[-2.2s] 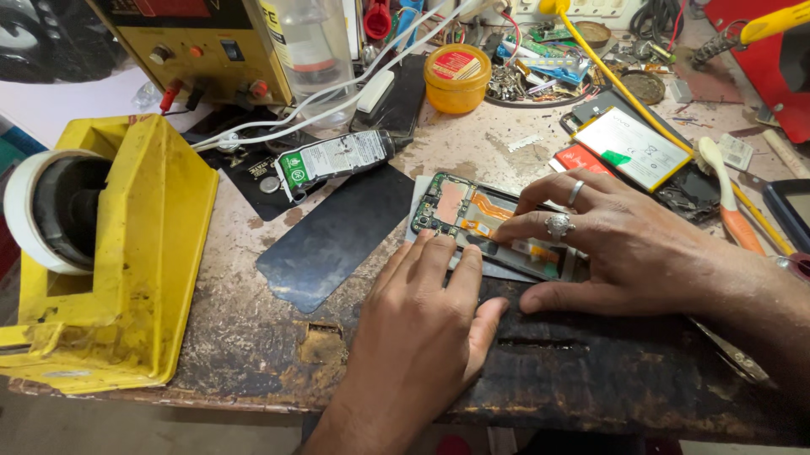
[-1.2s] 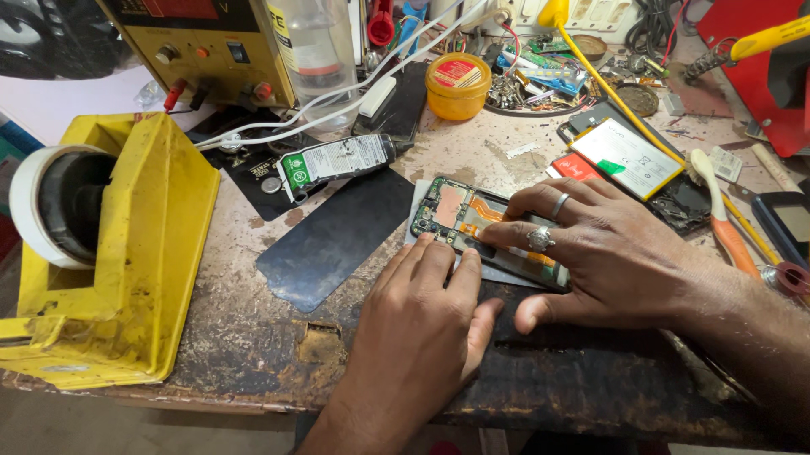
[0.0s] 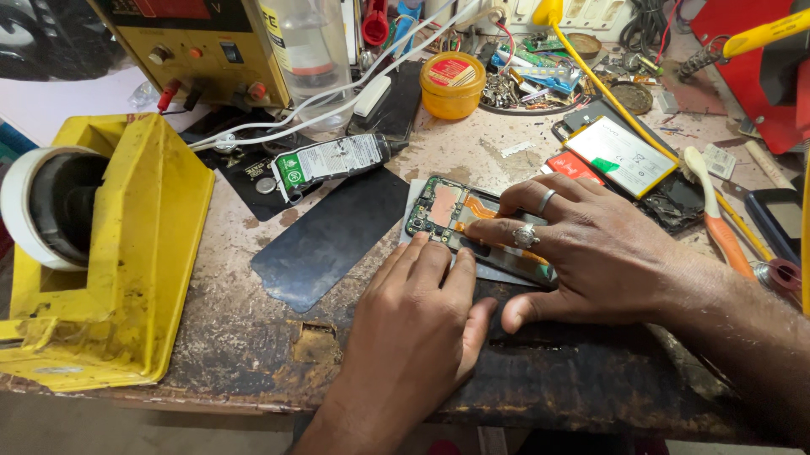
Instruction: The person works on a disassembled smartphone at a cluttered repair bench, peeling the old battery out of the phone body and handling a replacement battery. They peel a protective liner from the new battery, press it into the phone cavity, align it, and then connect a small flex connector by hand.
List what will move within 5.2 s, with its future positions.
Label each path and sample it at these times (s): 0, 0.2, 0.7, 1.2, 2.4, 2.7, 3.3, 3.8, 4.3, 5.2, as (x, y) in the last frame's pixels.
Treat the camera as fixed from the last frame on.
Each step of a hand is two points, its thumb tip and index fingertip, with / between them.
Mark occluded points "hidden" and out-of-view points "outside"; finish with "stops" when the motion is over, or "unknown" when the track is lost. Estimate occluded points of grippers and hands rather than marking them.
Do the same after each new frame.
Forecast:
opened smartphone body with orange flex cables: (487, 230) (487, 230) (487, 230) (487, 230) (487, 230) (487, 230) (487, 230) (582, 218) (538, 207) (578, 221)
left hand: (487, 310)/(467, 250) (475, 318)/(452, 258) (430, 332)/(409, 268) (440, 348)/(416, 282) (404, 345)/(386, 286) (453, 349)/(428, 281) (502, 341)/(464, 267) (727, 333)/(650, 211) (645, 316)/(575, 198) outside/(675, 222)
right hand: (502, 329)/(472, 224) (488, 337)/(454, 227) (446, 343)/(413, 236) (452, 356)/(413, 247) (408, 343)/(385, 245) (462, 340)/(426, 252) (565, 234)/(540, 192) (661, 228)/(670, 208) (567, 200)/(580, 182) (589, 199)/(628, 192)

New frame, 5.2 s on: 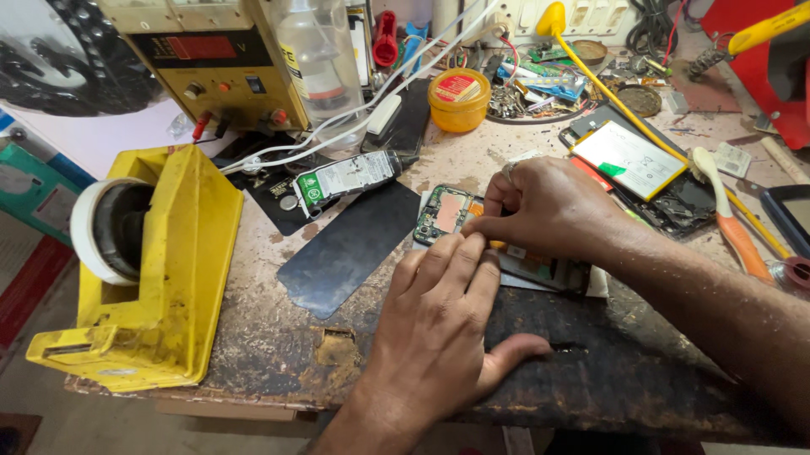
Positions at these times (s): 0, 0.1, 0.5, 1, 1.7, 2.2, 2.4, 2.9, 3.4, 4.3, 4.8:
opened smartphone body with orange flex cables: (500, 240) (504, 245) (537, 226) (598, 236) (555, 229) (545, 232) (567, 241) (595, 253) (534, 247) (523, 283) (493, 248)
left hand: (548, 349)/(487, 250) (558, 366)/(494, 267) (605, 338)/(548, 248) (678, 357)/(608, 244) (633, 341)/(564, 238) (617, 340)/(555, 242) (645, 352)/(560, 234) (690, 378)/(592, 253) (607, 370)/(527, 247) (554, 384)/(492, 268) (440, 282)/(457, 194)
right hand: (463, 232)/(496, 226) (469, 240)/(503, 238) (503, 217)/(535, 212) (650, 243)/(627, 227) (577, 240)/(556, 227) (614, 231)/(546, 235) (634, 243)/(582, 251) (693, 273)/(643, 281) (583, 308)/(558, 257) (538, 304)/(504, 282) (505, 263)/(464, 248)

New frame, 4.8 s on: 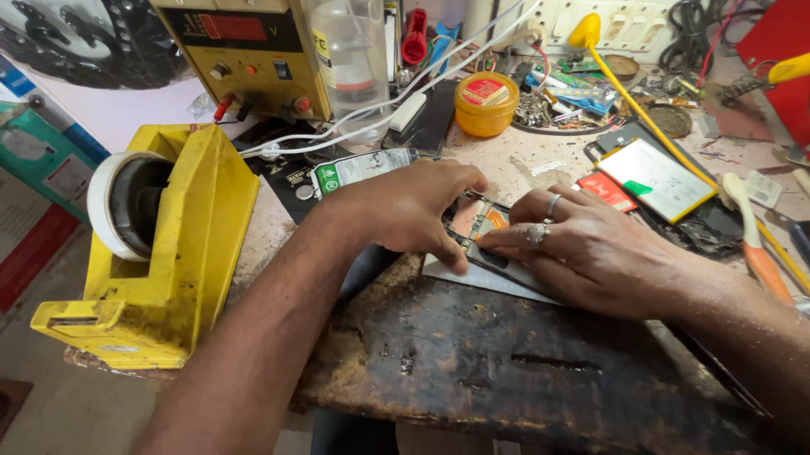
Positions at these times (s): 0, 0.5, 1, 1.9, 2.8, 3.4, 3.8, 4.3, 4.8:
opened smartphone body with orange flex cables: (511, 245) (424, 208) (420, 220) (431, 231) (439, 228) (448, 231) (460, 238) (453, 229) (456, 236)
left hand: (458, 272)/(481, 189) (389, 230)/(410, 163) (379, 238)/(401, 169) (385, 249)/(409, 180) (394, 249)/(419, 174) (400, 251)/(426, 176) (422, 199)/(439, 178) (407, 245)/(438, 152) (395, 253)/(430, 169)
right hand: (526, 257)/(486, 240) (415, 216)/(398, 201) (399, 212)/(403, 194) (410, 212)/(400, 209) (418, 209)/(410, 201) (426, 212)/(421, 204) (439, 219)/(451, 214) (438, 226)/(419, 218) (576, 166)/(604, 118)

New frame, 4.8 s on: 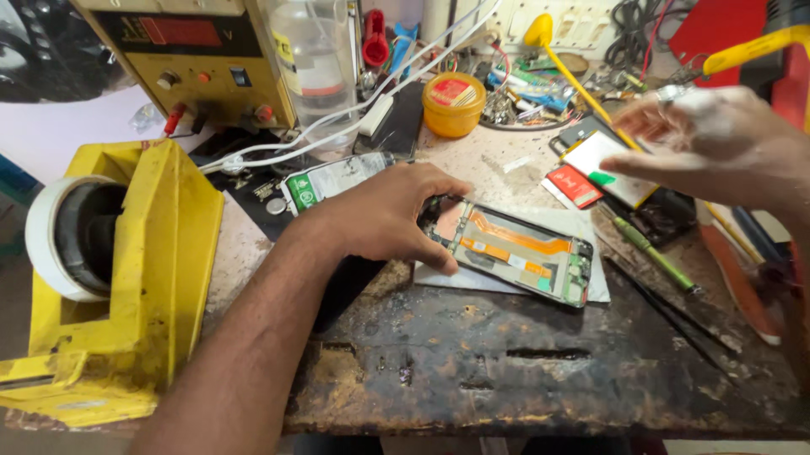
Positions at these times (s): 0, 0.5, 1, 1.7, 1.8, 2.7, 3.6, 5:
opened smartphone body with orange flex cables: (506, 250) (542, 235) (558, 229) (564, 230) (564, 232) (577, 233) (596, 203) (596, 203)
white phone battery with yellow edges and green tab: (610, 166) (627, 164) (633, 146) (635, 146) (635, 147) (634, 146) (664, 115) (526, 135)
left hand: (449, 273)/(468, 185) (489, 266)/(512, 164) (524, 260)/(540, 173) (535, 275)/(546, 245) (535, 276)/(545, 246) (532, 271)/(539, 249) (558, 240)/(551, 215) (558, 122)/(517, 93)
right hand: (603, 173)/(619, 126) (637, 178)/(656, 138) (653, 159)/(665, 144) (716, 148)/(696, 143) (705, 143)/(693, 139) (667, 148)/(691, 159) (728, 76)/(735, 83) (616, 150)/(611, 103)

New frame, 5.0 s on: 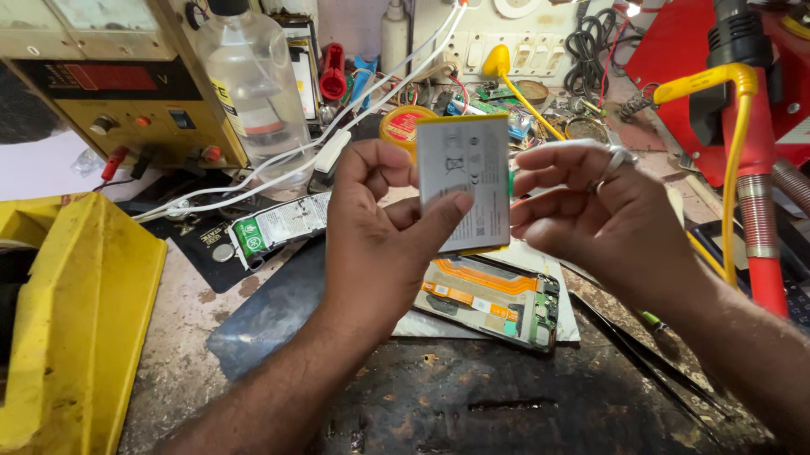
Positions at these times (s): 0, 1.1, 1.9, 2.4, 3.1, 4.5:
white phone battery with yellow edges and green tab: (463, 183) (465, 221) (471, 235) (467, 245) (466, 255) (460, 273)
left hand: (458, 199)/(411, 164) (483, 238)/(479, 198) (490, 243)/(496, 182) (488, 247)/(504, 186) (479, 241)/(464, 152) (468, 246)/(451, 161)
right hand: (532, 224)/(525, 169) (528, 223)/(519, 204) (556, 217)/(552, 194) (543, 228)/(532, 207) (537, 249)/(540, 238) (546, 263)/(535, 274)

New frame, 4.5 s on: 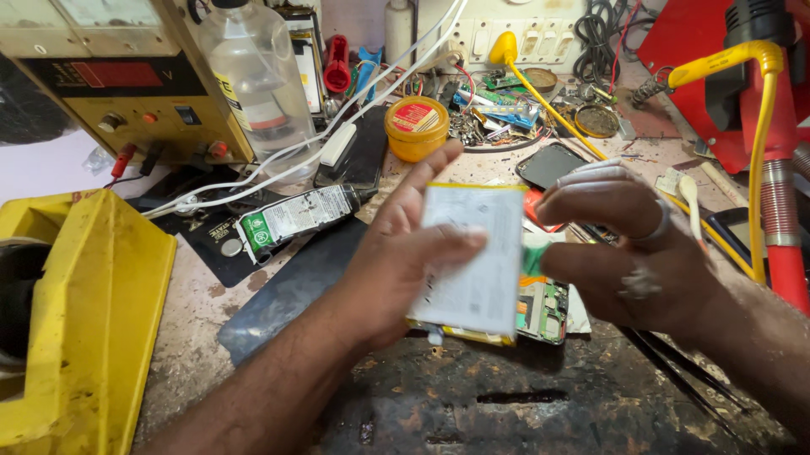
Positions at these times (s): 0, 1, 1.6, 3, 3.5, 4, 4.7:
white phone battery with yellow edges and green tab: (468, 262) (466, 213) (481, 206) (464, 228) (473, 237) (474, 232) (485, 236)
left hand: (477, 234)/(458, 149) (478, 216)/(414, 101) (507, 214)/(449, 116) (487, 225)/(445, 148) (491, 242)/(469, 170) (500, 243)/(472, 167) (502, 255)/(478, 183)
right hand: (556, 250)/(545, 261) (545, 210)/(558, 159) (531, 224)/(573, 180) (522, 223)/(501, 204) (520, 240)/(515, 243) (533, 237)/(514, 227) (520, 231)/(527, 249)

